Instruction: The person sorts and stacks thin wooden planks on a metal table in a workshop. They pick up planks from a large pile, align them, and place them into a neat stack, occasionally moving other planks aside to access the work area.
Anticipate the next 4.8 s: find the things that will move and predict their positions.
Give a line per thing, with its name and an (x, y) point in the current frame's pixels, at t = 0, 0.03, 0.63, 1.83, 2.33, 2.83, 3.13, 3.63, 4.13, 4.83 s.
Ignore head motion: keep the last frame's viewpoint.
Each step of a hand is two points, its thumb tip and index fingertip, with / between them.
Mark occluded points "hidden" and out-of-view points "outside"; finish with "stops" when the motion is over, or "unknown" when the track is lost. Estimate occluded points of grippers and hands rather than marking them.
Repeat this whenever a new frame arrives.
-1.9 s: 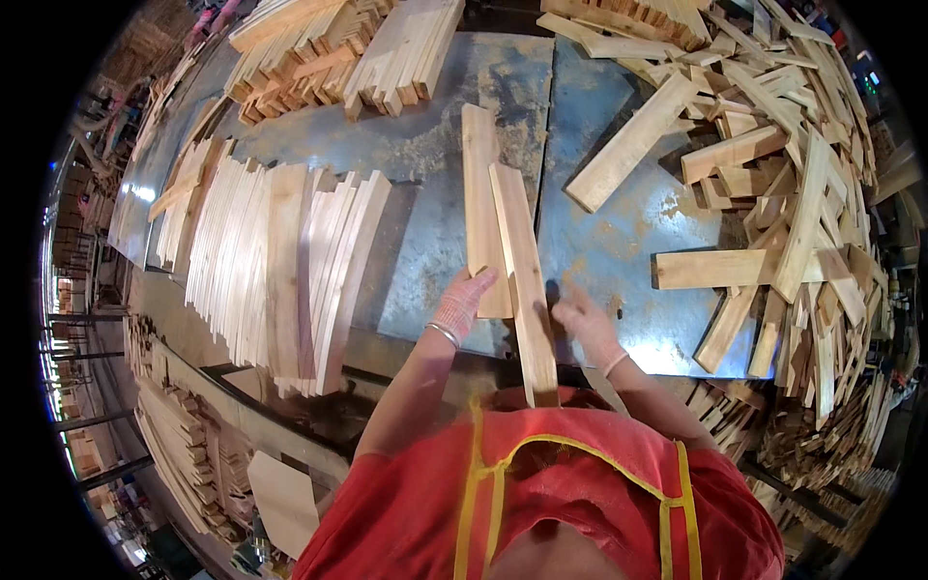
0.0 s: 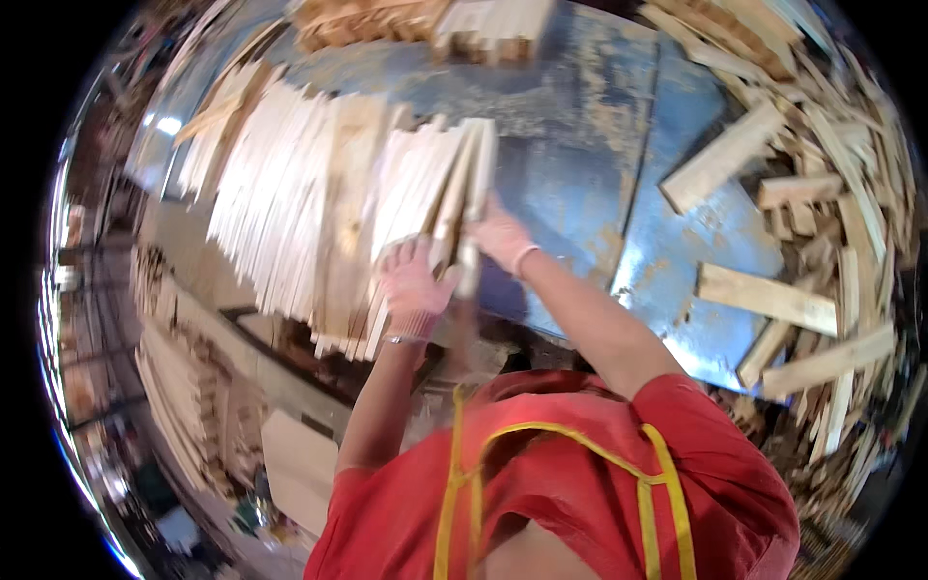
wide pale wooden plank: (829, 360) (829, 360) (829, 360) (693, 261) hidden hidden hidden hidden hidden hidden
light tan wooden plank: (768, 299) (768, 299) (768, 299) (768, 299) (768, 299) (736, 263) (718, 244) (546, 235) (460, 246) (460, 246)
knotty wooden plank: hidden hidden hidden (817, 353) (817, 353) (817, 353) (791, 318) (636, 284) stops
orange-brown wooden plank: hidden hidden hidden (772, 338) (772, 338) (772, 338) (772, 338) (772, 338) (684, 319) (712, 203)
tan wooden plank: hidden hidden hidden hidden hidden hidden (802, 323) (802, 323) (802, 323) (662, 257)
left hand: (446, 266)/(421, 237) (445, 267)/(420, 234) (587, 293)/(600, 249) (425, 250)/(417, 221) (617, 312)/(637, 267) (685, 285)/(695, 232) (662, 313)/(659, 280) (508, 312)/(506, 295) (570, 325)/(573, 274) (572, 289)/(561, 250)
right hand: (471, 228)/(483, 203) (470, 229)/(478, 204) (801, 370)/(816, 389) (637, 332)/(648, 317) (895, 297)/(894, 294) (828, 354)/(824, 350) (805, 332)/(803, 324) (656, 327)/(650, 321) (771, 358)/(778, 355) (804, 291)/(807, 280)

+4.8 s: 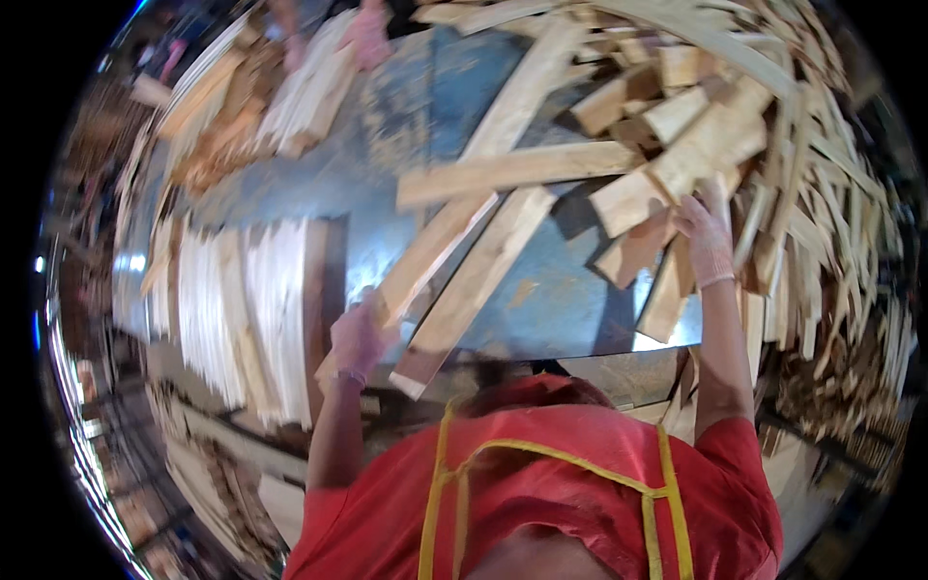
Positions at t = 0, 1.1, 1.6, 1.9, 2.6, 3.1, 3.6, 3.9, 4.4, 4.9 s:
whitish wooden plank: (519, 99) (519, 99) (519, 99) (519, 99) (524, 96) (462, 166) (455, 186) stops
knotty wooden plank: (476, 287) (468, 280) (411, 295) (351, 309) hidden hidden hidden hidden hidden hidden
orange-brown wooden plank: (515, 171) (462, 160) (417, 293) (395, 317) (333, 311) hidden hidden hidden hidden hidden
tan wooden plank: (410, 275) (321, 329) (321, 329) (321, 329) hidden hidden hidden hidden hidden hidden
small bunch of wooden planks: hidden hidden hidden hidden (779, 191) (766, 173) (715, 215) (419, 260) (337, 311) (336, 314)
pale wooden plank: (712, 41) (712, 41) (712, 41) (712, 41) (712, 41) (712, 41) (712, 41) (712, 41) (712, 41) (653, 49)
left hand: (397, 325)/(378, 295) (432, 368)/(404, 328) (432, 380)/(433, 348) (382, 397)/(379, 369) (399, 354)/(372, 317) (448, 284)/(416, 248) (441, 306)/(433, 278) (413, 321)/(424, 300) (351, 353)/(328, 331) (467, 275)/(420, 243)
right hand: (686, 202)/(694, 184) (531, 200)/(539, 153) (415, 335)/(433, 313) (383, 323)/(399, 304) (475, 134)/(494, 119) (733, 195)/(773, 193) (680, 272)/(681, 253) (448, 307)/(443, 297) (363, 374)/(367, 363) (647, 122)/(670, 92)

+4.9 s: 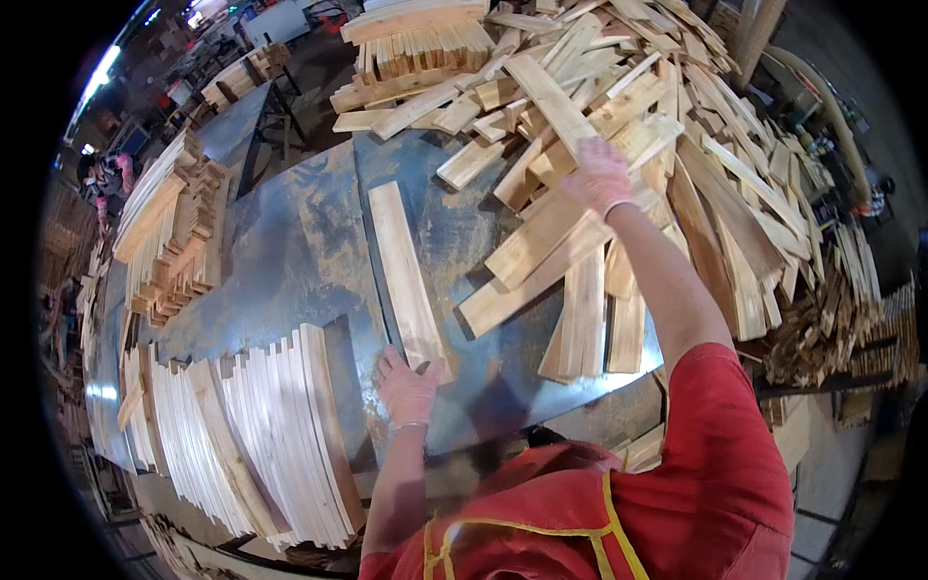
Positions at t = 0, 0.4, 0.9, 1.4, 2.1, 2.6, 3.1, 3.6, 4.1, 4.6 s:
whitish wooden plank: (406, 278) (406, 278) (413, 297) (358, 416) (367, 415) hidden hidden hidden hidden hidden
pale wooden plank: (558, 113) (531, 192) (329, 412) hidden hidden hidden hidden hidden hidden hidden
tan wooden plank: hidden hidden hidden (698, 237) (692, 213) (583, 300) (507, 315) (357, 416) stops
pale yellowish wooden plank: (573, 210) (573, 210) (573, 210) (573, 210) (573, 210) (536, 241) (400, 367) (337, 416) hidden hidden
golden wooden plank: hidden hidden hidden hidden (639, 381) (639, 381) (639, 381) (639, 381) (630, 388) (530, 328)
pale wooden plank: (544, 273) (544, 273) (544, 273) (544, 273) (544, 273) (544, 273) (544, 273) (544, 273) (539, 325) (404, 394)
left hand: (438, 368)/(388, 347) (429, 392)/(392, 369) (383, 441)/(358, 426) (374, 426)/(354, 417) (525, 298)/(493, 241) (512, 367)/(479, 331) (404, 474)/(398, 443) (431, 458)/(393, 429) (513, 402)/(492, 363) (424, 433)/(424, 423)
right hand: (567, 185)/(581, 150) (549, 262)/(552, 228) (432, 379)/(435, 331) (416, 489)/(393, 459) (729, 247)/(746, 219) (647, 325)/(656, 290) (511, 337)/(525, 332) (470, 435)/(455, 396) (660, 406)/(642, 365) (550, 341)/(537, 343)

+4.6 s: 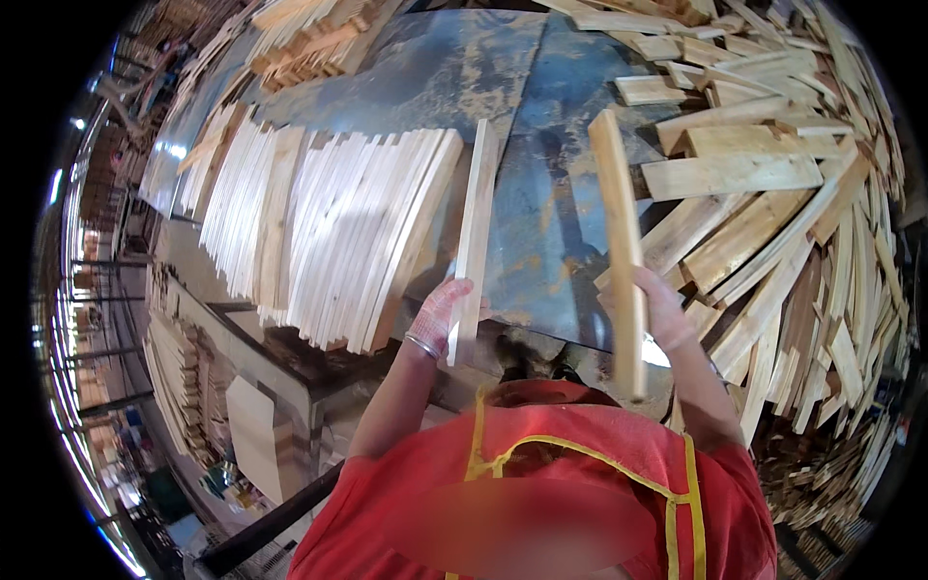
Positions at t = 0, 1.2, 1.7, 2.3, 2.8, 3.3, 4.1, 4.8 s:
golden wooden plank: (622, 249) (432, 238) (432, 238) hidden hidden hidden hidden hidden
whitish wooden plank: hidden (771, 239) (607, 196) hidden hidden hidden hidden hidden
long pale wooden plank: hidden (788, 249) (658, 213) (468, 161) (743, 70) hidden hidden hidden
large bundle of aligned planks: hidden hidden hidden hidden hidden (386, 245) (372, 253) (412, 234)
left hand: (466, 287)/(470, 280) (667, 326)/(676, 260) (577, 291)/(585, 254) (436, 300)/(422, 259) (537, 318)/(534, 278) (549, 331)/(550, 299) (304, 327)/(321, 318) (378, 233)/(377, 245)
right hand: (631, 273)/(616, 270) (713, 301)/(724, 274) (628, 289)/(626, 262) (456, 288)/(445, 271) (730, 129)/(726, 121) (721, 183)/(695, 154) (460, 248)/(474, 234) (462, 218)/(488, 209)

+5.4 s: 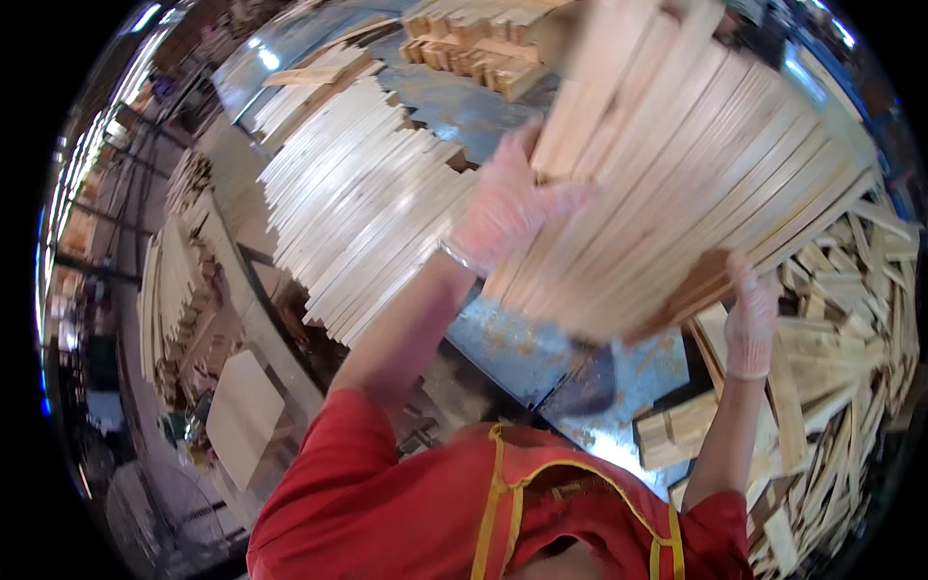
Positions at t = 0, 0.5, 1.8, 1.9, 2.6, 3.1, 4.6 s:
large bundle of aligned planks: (674, 181) (566, 295) (550, 287) (550, 287) (550, 287) (550, 287) (597, 233)
yellowish wooden plank: hidden hidden (407, 204) (401, 212) (403, 225) hidden hidden
pinkish wooden plank: hidden hidden hidden hidden (540, 264) (414, 216) (399, 220)
left hand: (582, 196)/(549, 147) (485, 290)/(499, 271) (418, 212)/(421, 188) (420, 218)/(421, 195) (535, 303)/(527, 261) (423, 224)/(416, 203) (540, 281)/(515, 252)
right hand: (735, 256)/(734, 241) (609, 372)/(619, 348) (641, 299)/(659, 272) (635, 286)/(654, 257) (600, 211)/(577, 172) (589, 194)/(591, 165) (583, 321)/(592, 318)

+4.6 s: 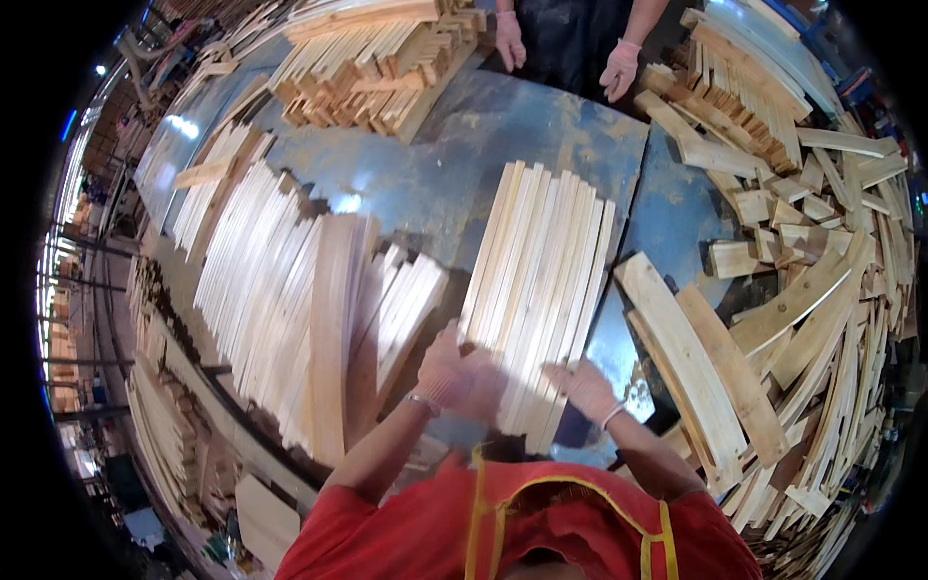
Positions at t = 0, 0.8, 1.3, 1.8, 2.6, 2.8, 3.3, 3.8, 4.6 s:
large bundle of aligned planks: (536, 297) (535, 116) (535, 116) (535, 116) (535, 116) (535, 116) hidden hidden hidden
whitish knotty plank: (689, 355) (685, 358) (569, 366) (419, 334) hidden hidden hidden hidden hidden
golden wooden plank: (735, 370) (735, 370) (731, 388) (641, 373) (421, 353) hidden hidden hidden hidden
golden yellow wooden plank: hidden (665, 372) (686, 396) (606, 381) (600, 403) stops
pale wooden plank: hidden hidden hidden hidden (807, 388) (789, 392) (762, 439) (443, 373) hidden
pinkish tan wooden plank: hidden hidden hidden hidden hidden hidden hidden (767, 393) (590, 385)
left hand: (490, 352)/(457, 321) (510, 348)/(515, 302) (549, 388)/(558, 383) (391, 393)/(382, 363) (490, 414)/(490, 370) (566, 452)/(580, 412) (634, 473)/(650, 428) (420, 412)/(415, 377) (563, 422)/(566, 405)
right hand: (549, 374)/(559, 361) (649, 370)/(679, 323) (678, 382)/(698, 357) (649, 405)/(657, 394) (745, 421)/(776, 424) (759, 422)/(791, 426) (672, 484)/(698, 456) (729, 417)/(745, 410) (727, 366)/(746, 356)

